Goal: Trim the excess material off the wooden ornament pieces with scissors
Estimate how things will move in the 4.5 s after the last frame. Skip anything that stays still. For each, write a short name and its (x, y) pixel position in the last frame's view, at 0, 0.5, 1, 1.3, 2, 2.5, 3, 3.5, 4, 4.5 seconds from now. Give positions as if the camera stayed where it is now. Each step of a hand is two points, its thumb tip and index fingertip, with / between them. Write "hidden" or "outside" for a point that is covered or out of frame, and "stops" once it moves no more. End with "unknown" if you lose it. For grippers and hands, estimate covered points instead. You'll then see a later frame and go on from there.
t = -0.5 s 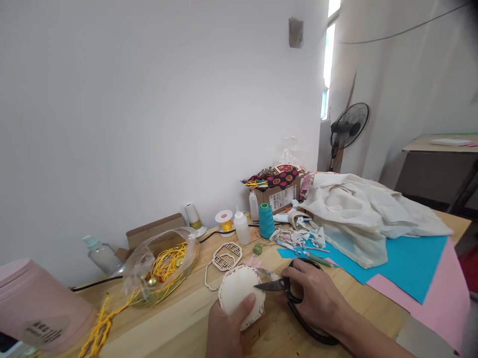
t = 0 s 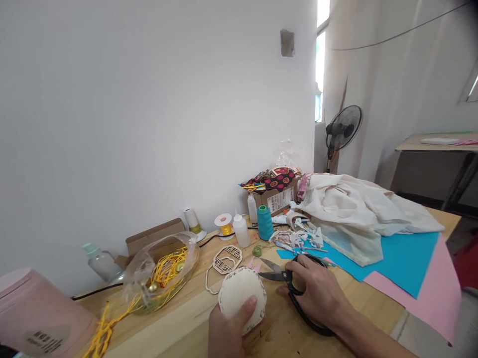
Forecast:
round wooden ornament with white fabric: (242, 297) (239, 296) (241, 298) (241, 299) (240, 297) (242, 298) (250, 301) (251, 300) (252, 301) (247, 297)
black-handled scissors: (293, 284) (291, 291) (294, 281) (293, 285) (290, 293) (295, 283) (297, 285) (281, 288) (283, 292) (299, 284)
left hand: (251, 292)/(244, 281) (250, 291)/(243, 279) (256, 295)/(248, 283) (252, 293)/(246, 284) (251, 291)/(246, 283) (255, 294)/(244, 276) (263, 296)/(245, 275) (263, 297)/(253, 280) (263, 298)/(253, 283) (257, 295)/(244, 273)
right hand: (287, 283)/(286, 273) (283, 296)/(281, 282) (288, 282)/(286, 274) (285, 286)/(284, 276) (286, 296)/(282, 286) (289, 281)/(286, 272) (288, 279)/(282, 271) (287, 288)/(266, 276) (279, 292)/(263, 283) (296, 285)/(285, 272)

